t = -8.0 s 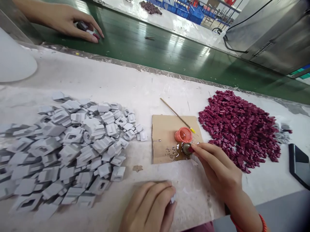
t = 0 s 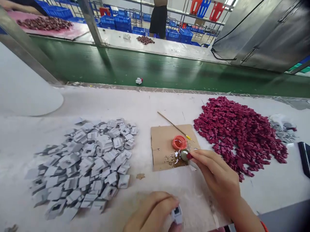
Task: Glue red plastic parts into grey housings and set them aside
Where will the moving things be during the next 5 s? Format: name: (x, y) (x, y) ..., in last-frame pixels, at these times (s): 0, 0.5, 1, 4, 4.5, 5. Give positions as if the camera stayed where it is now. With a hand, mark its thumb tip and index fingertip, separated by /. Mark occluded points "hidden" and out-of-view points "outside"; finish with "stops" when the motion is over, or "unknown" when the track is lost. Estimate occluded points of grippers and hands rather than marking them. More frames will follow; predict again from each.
grey plastic housing: hidden (174, 209) (172, 205) (141, 81) stops
red plastic part: (189, 155) (184, 157) (189, 160) (144, 81) stops
grey plastic housing: hidden hidden hidden hidden (165, 214) (175, 204)
red plastic part: hidden hidden hidden (218, 186) (210, 169) (187, 154)
right hand: (198, 159)/(191, 156) (196, 160)/(184, 156) (197, 165)/(191, 159) (220, 185)/(216, 177) (211, 171)/(206, 160) (197, 157)/(185, 149)

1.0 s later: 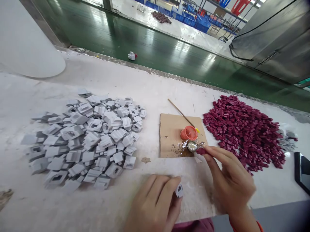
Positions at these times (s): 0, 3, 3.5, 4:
grey plastic housing: (179, 191) (165, 55) stops
red plastic part: (201, 151) (169, 57) stops
grey plastic housing: hidden hidden (174, 198) (179, 190)
red plastic part: hidden (229, 180) (222, 163) (198, 145)
right hand: (206, 157)/(204, 151) (231, 179)/(228, 172) (222, 165)/(220, 154) (207, 150)/(199, 139)

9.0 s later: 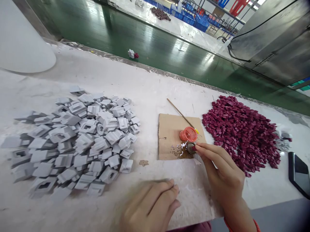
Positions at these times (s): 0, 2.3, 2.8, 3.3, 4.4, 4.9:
red plastic part: (195, 148) hidden (208, 41) stops
red plastic part: hidden hidden hidden (278, 198) (201, 150) (196, 149)

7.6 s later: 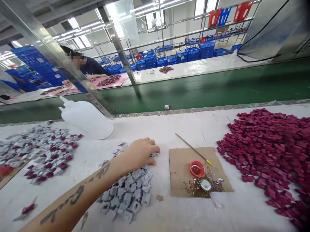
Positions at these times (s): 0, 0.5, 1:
red plastic part: hidden (257, 227) (208, 188)
left hand: (155, 161)/(158, 156) outside outside

